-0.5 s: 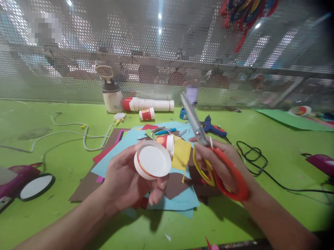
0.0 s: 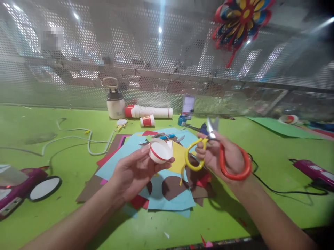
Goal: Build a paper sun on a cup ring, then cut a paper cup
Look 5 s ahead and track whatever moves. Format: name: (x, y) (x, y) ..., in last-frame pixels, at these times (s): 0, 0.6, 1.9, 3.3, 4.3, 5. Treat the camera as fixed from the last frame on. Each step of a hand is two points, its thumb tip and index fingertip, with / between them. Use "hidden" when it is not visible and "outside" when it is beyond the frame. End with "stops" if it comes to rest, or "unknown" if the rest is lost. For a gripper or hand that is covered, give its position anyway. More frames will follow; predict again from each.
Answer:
white paper cup base ring with red stripe: (161, 151) (167, 155) (166, 153) (161, 148) (152, 137) (153, 144)
large scissors with red and yellow handles: (215, 144) (212, 143) (203, 151) (196, 157) (196, 154) (193, 156)
left hand: (151, 147)/(163, 144) (172, 165)/(167, 145) (172, 164)/(167, 143) (156, 144)/(159, 142) (145, 135)/(154, 134) (145, 139)/(160, 139)
right hand: (208, 135)/(201, 137) (208, 136)/(195, 135) (202, 150)/(189, 146) (186, 160)/(180, 150) (187, 160)/(182, 150) (185, 167)/(183, 149)

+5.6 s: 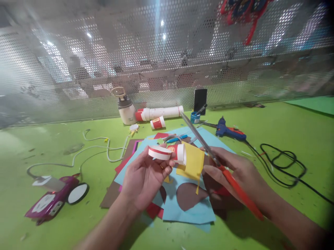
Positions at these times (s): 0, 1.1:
left hand: (153, 148)/(168, 148) (158, 149)/(161, 142)
right hand: (203, 167)/(199, 155) (199, 170)/(196, 164)

